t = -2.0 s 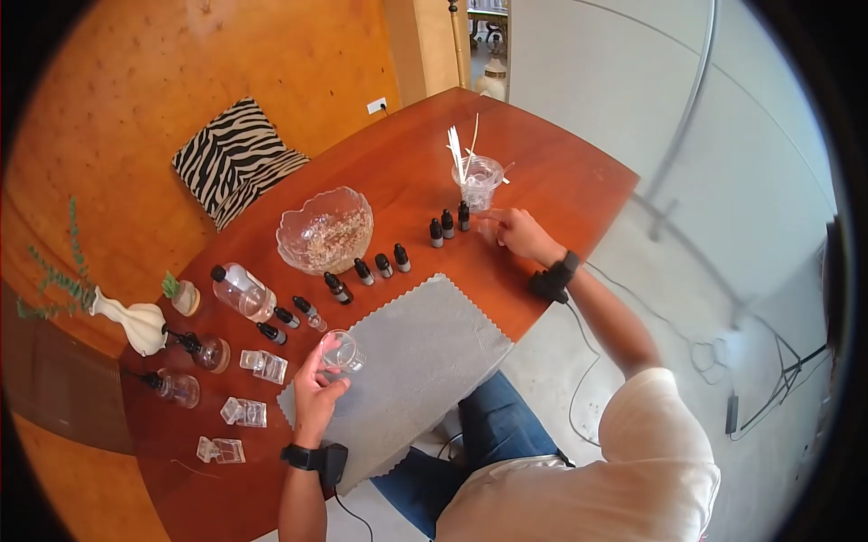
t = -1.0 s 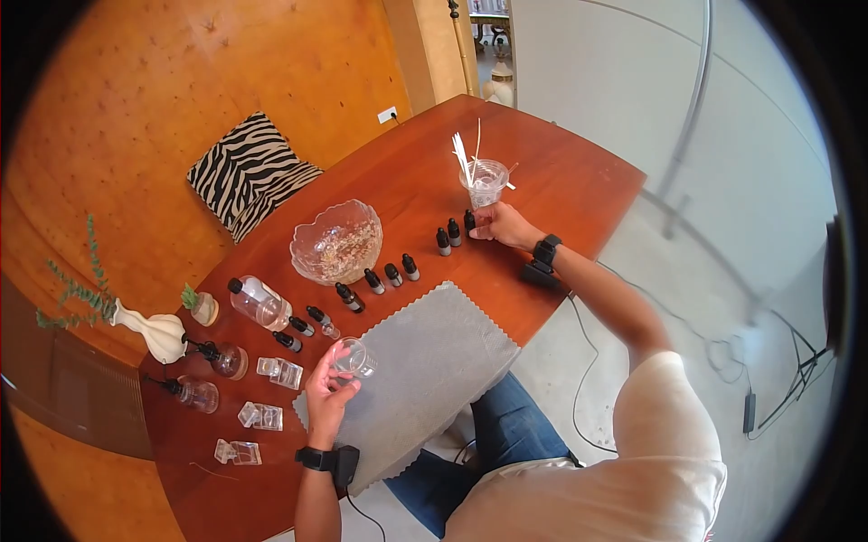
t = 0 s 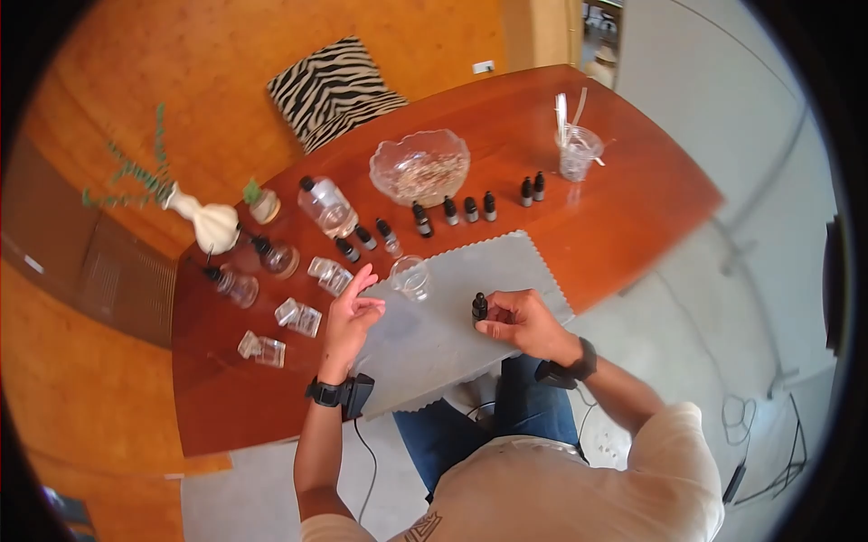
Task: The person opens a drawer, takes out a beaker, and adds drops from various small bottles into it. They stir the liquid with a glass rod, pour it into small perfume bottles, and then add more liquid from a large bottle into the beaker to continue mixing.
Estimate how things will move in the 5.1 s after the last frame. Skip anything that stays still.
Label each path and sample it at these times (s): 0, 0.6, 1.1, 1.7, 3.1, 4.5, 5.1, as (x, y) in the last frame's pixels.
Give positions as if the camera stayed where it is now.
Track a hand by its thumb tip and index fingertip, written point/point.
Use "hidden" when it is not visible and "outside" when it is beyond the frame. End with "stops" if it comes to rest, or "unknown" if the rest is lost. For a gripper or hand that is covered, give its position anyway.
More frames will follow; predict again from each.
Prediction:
small amber dropper bottle: (480, 314) (403, 347) (396, 346) (397, 355) (404, 354) stops
black dropper cap with pipette: (480, 302) (401, 336) (399, 331) (392, 344) (387, 350) (406, 310) (394, 236)
left hand: (380, 310)/(369, 267) (415, 344)/(408, 325) (413, 342)/(406, 327) (414, 352)/(406, 335) (415, 357)/(410, 338) stops
right hand: (480, 329)/(490, 323) (415, 351)/(409, 337) (404, 333)/(403, 321) (399, 351)/(397, 342) (410, 355)/(387, 340) (415, 321)/(406, 300) (391, 246)/(396, 227)

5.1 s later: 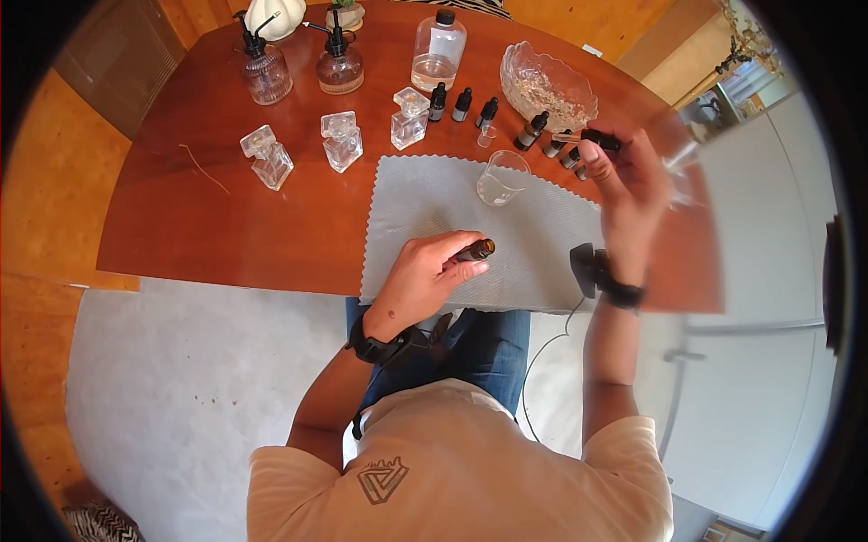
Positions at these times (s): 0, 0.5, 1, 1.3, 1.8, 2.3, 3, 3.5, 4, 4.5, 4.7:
black dropper cap with pipette: (597, 138) (541, 161) (553, 154) (545, 160) (575, 144) (585, 143) (569, 145) (537, 159) (554, 164) (551, 194) (565, 164)
right hand: (580, 142)/(588, 130) (528, 166)/(535, 157) (539, 159)/(547, 148) (532, 167)/(538, 154) (564, 150)/(569, 137) (571, 149)/(578, 134) (553, 153)/(561, 138) (534, 164)/(541, 152) (542, 168)/(549, 157) (539, 198)/(544, 184) (553, 168)/(557, 157)

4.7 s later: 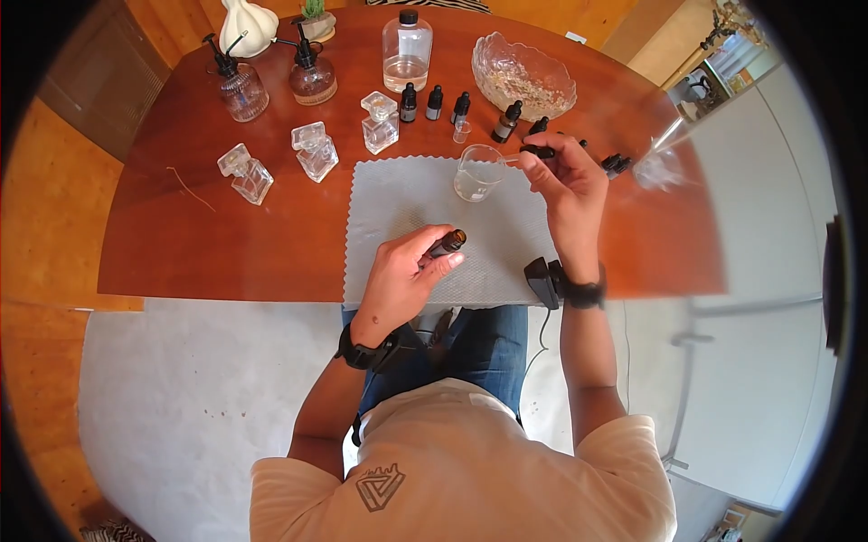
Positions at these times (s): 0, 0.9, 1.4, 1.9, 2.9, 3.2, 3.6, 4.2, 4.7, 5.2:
black dropper cap with pipette: (536, 152) (556, 132) (535, 154) (489, 213) (466, 246) (467, 233) stops
right hand: (523, 157)/(527, 145) (542, 136)/(550, 120) (520, 161)/(525, 150) (477, 228)/(482, 213) (470, 254)/(459, 236) (462, 245)/(471, 234) (458, 249)/(469, 233) (453, 258)/(460, 236) (464, 254)/(470, 237) (460, 250)/(469, 239)

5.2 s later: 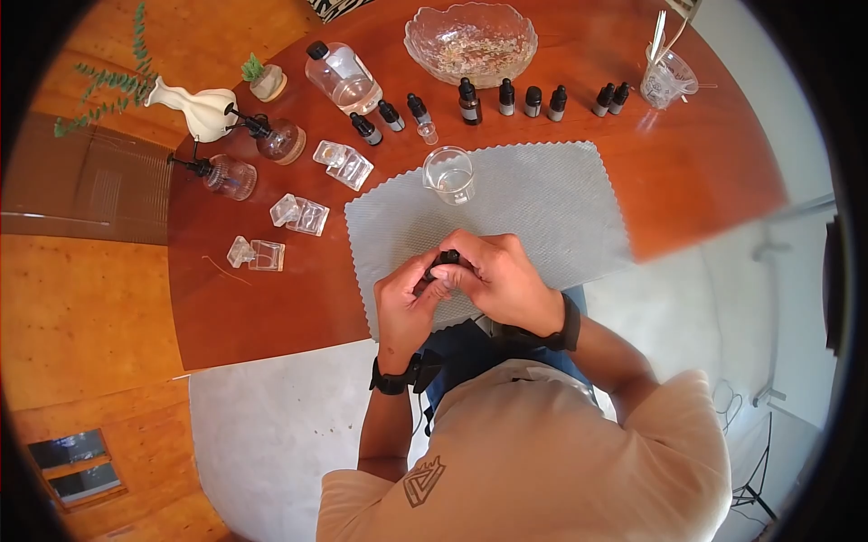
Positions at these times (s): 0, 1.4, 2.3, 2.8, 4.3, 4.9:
small amber dropper bottle: (430, 275) (555, 202) (642, 107) hidden (632, 109) (632, 109)
black dropper cap with pipette: (448, 259) (579, 192) (650, 92) hidden (640, 97) (640, 97)
small amber dropper bottle: (617, 104) (617, 104) (617, 104) (622, 113) (461, 269) (464, 268)
black dropper cap with pipette: (623, 91) (623, 91) (623, 91) (630, 97) (471, 260) (471, 260)
left hand: (453, 274)/(444, 248) (458, 276)/(443, 236) (456, 271)/(451, 247) (455, 270)/(453, 247) (473, 277)/(480, 264) (472, 282)/(478, 264)
right hand: (445, 273)/(449, 259) (572, 202)/(580, 187) (650, 102)/(649, 80) (633, 108)/(635, 100) (473, 279)/(458, 254) (478, 276)/(462, 253)

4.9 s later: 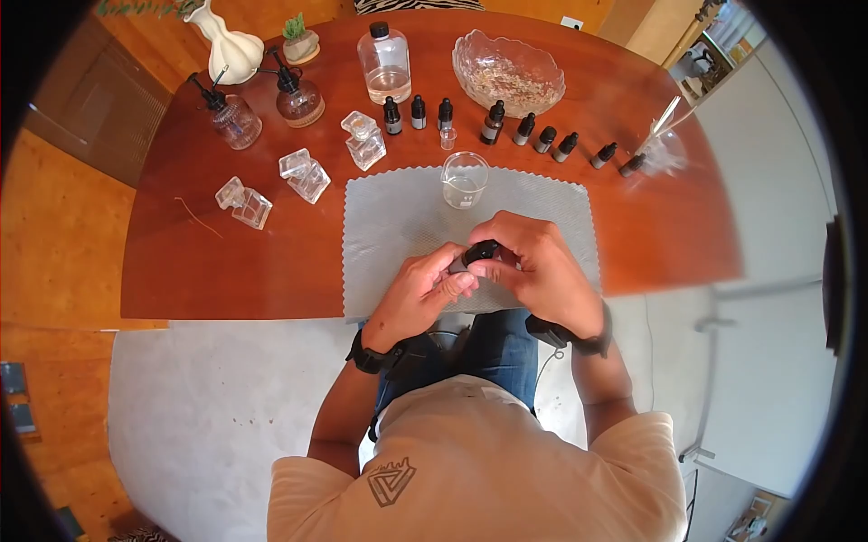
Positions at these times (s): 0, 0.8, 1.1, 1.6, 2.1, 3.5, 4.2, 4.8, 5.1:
black dropper cap with pipette: (483, 251) (483, 242) (513, 165) (493, 148) (498, 147) (469, 242) (475, 249) (488, 248) (492, 251)
right hand: (486, 267)/(479, 242) (481, 257)/(482, 234) (504, 178)/(507, 150) (482, 159)/(486, 146) (490, 153)/(495, 139) (462, 253)/(473, 236) (476, 256)/(485, 236) (478, 261)/(482, 247) (478, 261)/(487, 251)

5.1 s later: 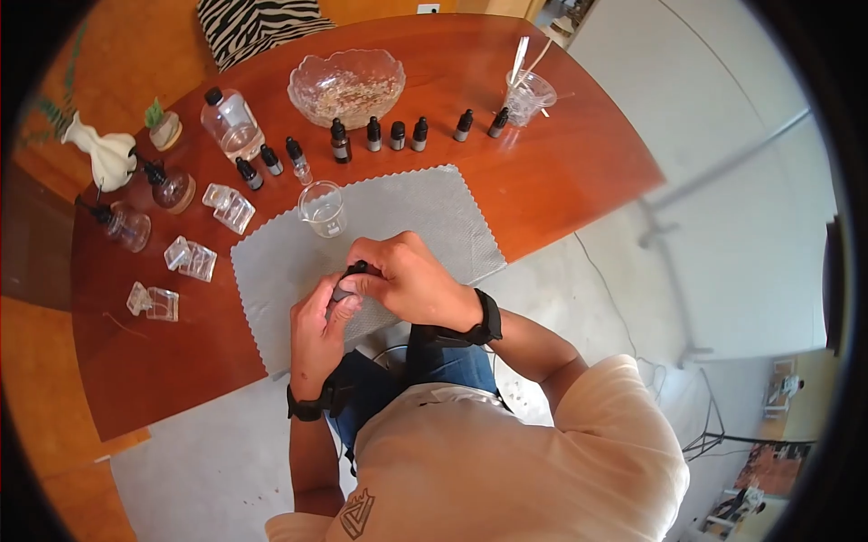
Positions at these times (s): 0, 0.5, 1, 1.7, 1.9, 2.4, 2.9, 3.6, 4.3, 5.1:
small amber dropper bottle: (343, 289) (351, 294) (349, 295) (353, 299) (351, 304) (350, 315) (359, 301) (495, 129) stops
black dropper cap with pipette: (358, 270) (373, 282) (366, 281) (374, 286) (369, 295) (361, 310) (374, 283) (500, 116) stops
small amber dropper bottle: (464, 125) (464, 125) (464, 125) (464, 125) (464, 125) (464, 125) (464, 125) (464, 125) (464, 125) (343, 284)
left hand: (357, 294)/(351, 278) (364, 299)/(356, 279) (362, 298)/(355, 278) (365, 299)/(358, 279) (363, 306)/(360, 291) (355, 317)/(366, 307) (360, 303)/(359, 285) (360, 297)/(355, 267) (361, 297)/(358, 271) (356, 296)/(348, 279)
right hand: (350, 284)/(356, 271) (371, 296)/(365, 280) (360, 289)/(364, 276) (363, 292)/(366, 281) (366, 298)/(358, 287) (370, 305)/(349, 301) (358, 289)/(368, 280) (492, 125)/(493, 123) (479, 122)/(479, 112) (348, 294)/(343, 276)

